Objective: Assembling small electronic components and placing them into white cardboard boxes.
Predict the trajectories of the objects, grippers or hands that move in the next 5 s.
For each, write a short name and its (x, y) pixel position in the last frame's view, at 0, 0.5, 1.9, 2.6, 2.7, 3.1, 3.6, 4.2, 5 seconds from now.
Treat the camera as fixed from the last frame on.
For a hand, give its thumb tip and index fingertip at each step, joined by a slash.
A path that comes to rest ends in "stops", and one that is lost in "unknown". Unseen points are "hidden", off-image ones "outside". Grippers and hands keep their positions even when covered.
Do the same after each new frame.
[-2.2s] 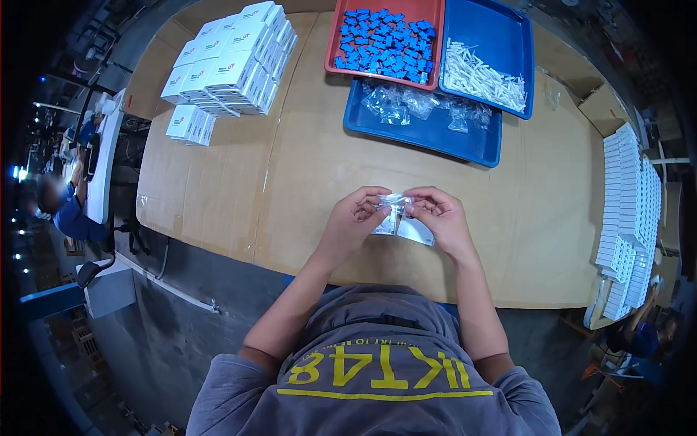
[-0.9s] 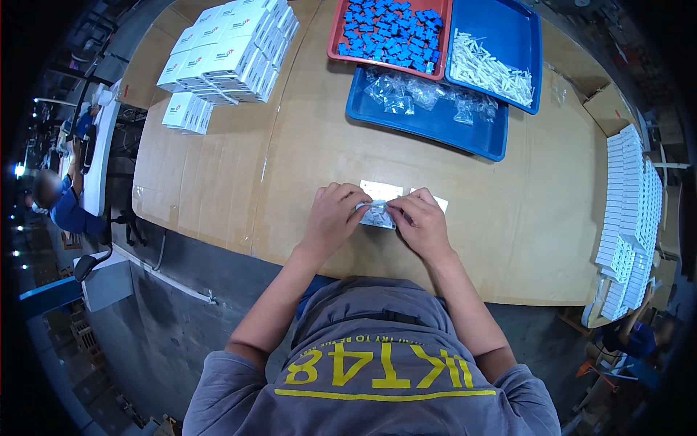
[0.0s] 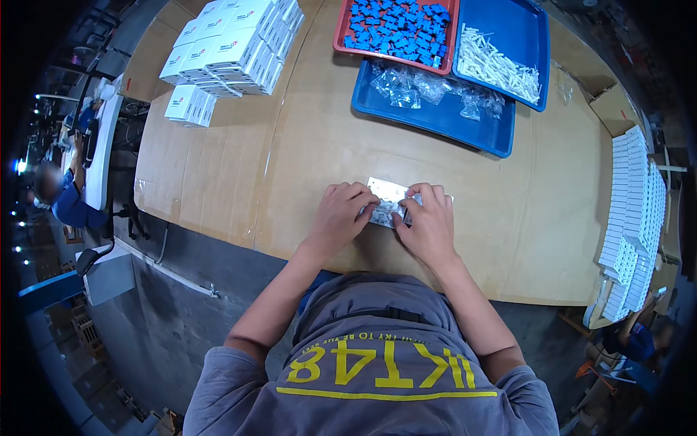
small blue connector: hidden hidden hidden hidden hidden (441, 11) (439, 9) (524, 22) (399, 182)
left hand: (370, 209)/(374, 203) (381, 227)/(377, 206) (385, 230)/(382, 213) (384, 232)/(371, 184) stops
right hand: (399, 217)/(406, 210) (402, 219)/(408, 211) (422, 201)/(420, 196) (448, 155)/(445, 141) (458, 119)/(457, 105) (453, 17)/(445, 4) (444, 16)/(441, 6) (539, 37)/(531, 32) (397, 192)/(400, 177)

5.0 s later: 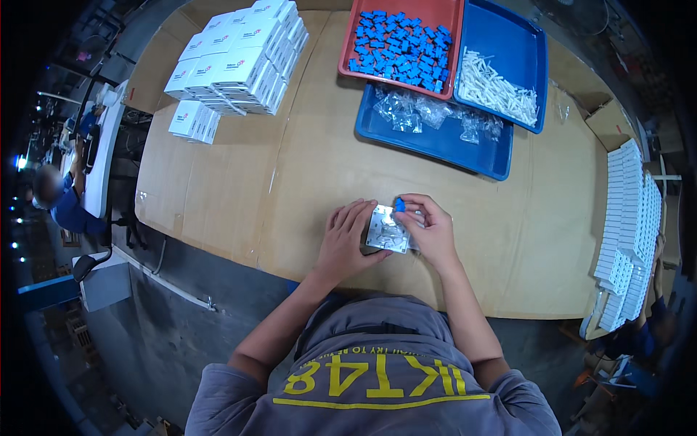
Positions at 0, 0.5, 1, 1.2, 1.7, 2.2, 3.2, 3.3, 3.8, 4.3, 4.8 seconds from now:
small clear plastic parts bag: (388, 233) (388, 233) (388, 233) (386, 228) (384, 225) (374, 228) (400, 238) stops
white box base: (390, 229) (381, 228) (385, 227) (389, 223) (386, 221) (375, 227) (402, 238) stops
white box lid with logo: (425, 229) (425, 229) (425, 229) (429, 232) (444, 229) (441, 222) (422, 214) (418, 215) (410, 232) stops
small blue connector: (400, 205) (381, 214) (382, 211) (384, 204) (381, 199) (390, 229) (418, 254) stops
left hand: (387, 250)/(375, 203) (386, 250)/(374, 202) (384, 251)/(375, 205) (384, 250)/(372, 203) (384, 249)/(370, 207) (357, 217)/(364, 197) (379, 212)/(421, 224) (380, 212)/(419, 222) (378, 213)/(414, 221) (381, 212)/(415, 217) (384, 211)/(414, 215)
right hand: (397, 215)/(401, 200) (383, 222)/(384, 207) (388, 230)/(387, 210) (423, 248)/(427, 220) (460, 230)/(458, 226) (428, 238)/(447, 210) (432, 224)/(417, 201) (427, 228)/(413, 205) (411, 242)/(401, 218) (409, 224)/(398, 215) (407, 220)/(397, 215)

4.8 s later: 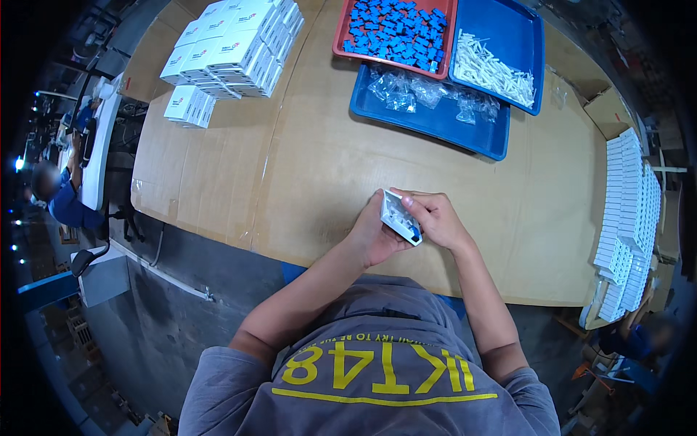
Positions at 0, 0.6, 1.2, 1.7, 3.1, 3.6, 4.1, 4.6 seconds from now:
white box base: (399, 220) (387, 216) (389, 227) (397, 229) (410, 201) (423, 217) (420, 230) (420, 230)
white box lid with logo: (405, 206) (402, 209) (402, 222) (408, 228) (414, 219) (422, 229) (421, 242) (421, 242)
left hand: (380, 191)/(409, 196) (372, 188)/(404, 190) (367, 195)/(403, 188) (389, 214)/(406, 186) (400, 219)/(391, 175) (417, 238)/(418, 209) (414, 254)/(421, 221) (415, 251)/(419, 222)
right hand: (402, 199)/(392, 194) (400, 224)/(394, 197) (401, 254)/(397, 204) (405, 268)/(402, 220) (422, 241)/(435, 212) (426, 241)/(432, 209) (427, 256)/(430, 221) (425, 252)/(428, 222)

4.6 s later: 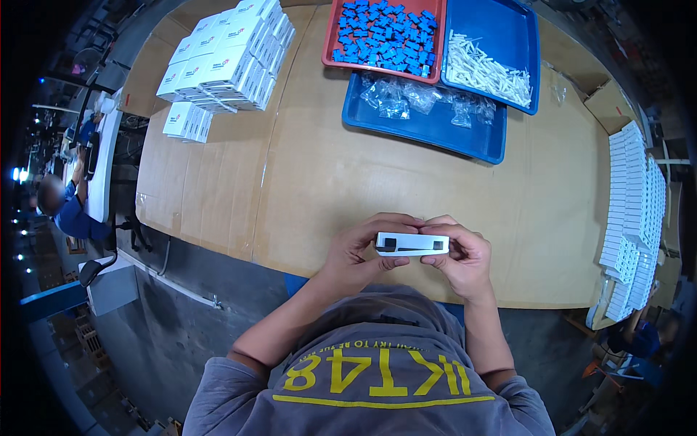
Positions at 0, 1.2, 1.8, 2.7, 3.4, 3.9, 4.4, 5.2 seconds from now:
right hand: (419, 263)/(421, 233) (402, 264)/(408, 234) (422, 264)/(428, 227) (415, 264)/(423, 231) (415, 263)/(424, 230) (414, 264)/(422, 230) (417, 261)/(422, 231) (417, 251)/(423, 228)

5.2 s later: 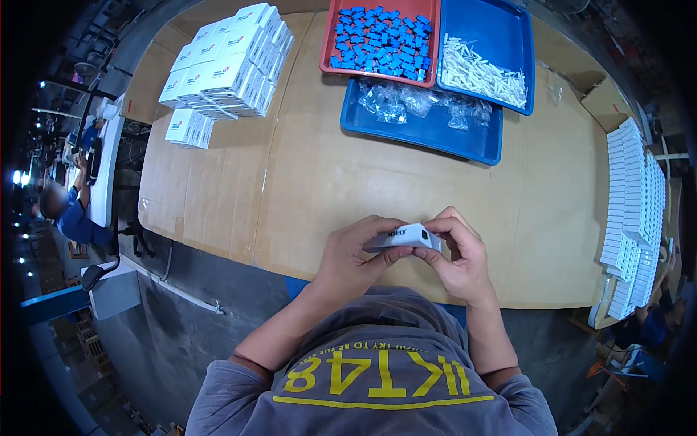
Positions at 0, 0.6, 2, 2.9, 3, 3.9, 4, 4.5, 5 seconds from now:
white box base: (404, 235) (400, 202) (578, 233) (624, 272) (626, 270) (642, 261) (641, 255) hidden hidden
left hand: (407, 252)/(401, 226) (391, 216)/(386, 199) outside (611, 416)/(591, 432) (613, 368)/(600, 385) (495, 286)/(503, 270) (495, 286)/(502, 268) (506, 282)/(514, 262) (512, 276)/(513, 262)
right hand: (415, 253)/(420, 229) (424, 223)/(440, 183) (572, 232)/(594, 234) (628, 277)/(630, 279) (631, 273)/(631, 277) (639, 261)/(636, 265) (638, 251)/(640, 252) (638, 263)/(642, 266) (547, 247)/(550, 236)

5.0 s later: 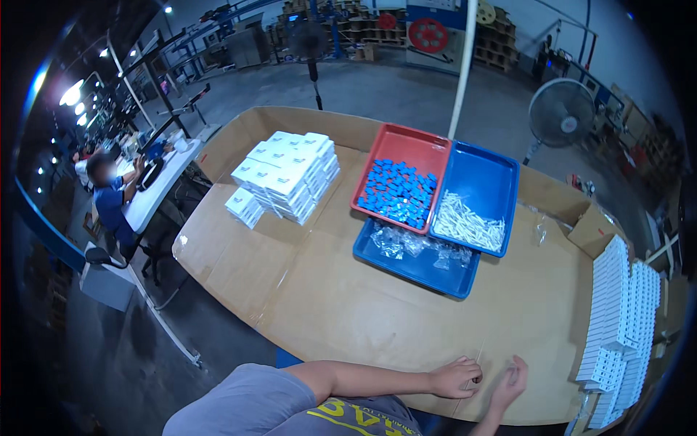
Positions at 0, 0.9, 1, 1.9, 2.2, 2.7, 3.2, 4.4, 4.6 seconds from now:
closed white box with logo: (316, 140) (316, 140) (316, 140) (332, 138) (339, 139) (353, 139) (358, 313) (349, 366) (351, 361)
left hand: (473, 393)/(476, 381) (265, 283)/(261, 274) (262, 280)/(255, 271) (264, 279)/(254, 268) (265, 280)/(255, 270) (264, 276)/(254, 267) (288, 293)/(299, 293) (350, 357)/(369, 359) (351, 351)/(371, 352)
right hand: (511, 368)/(515, 358) (370, 207)/(377, 212) (352, 175)/(359, 183) (338, 138)/(347, 141) (352, 132)/(355, 136) (375, 146)/(369, 138) (374, 310)/(380, 292) (339, 383)/(362, 350) (340, 376)/(363, 344)

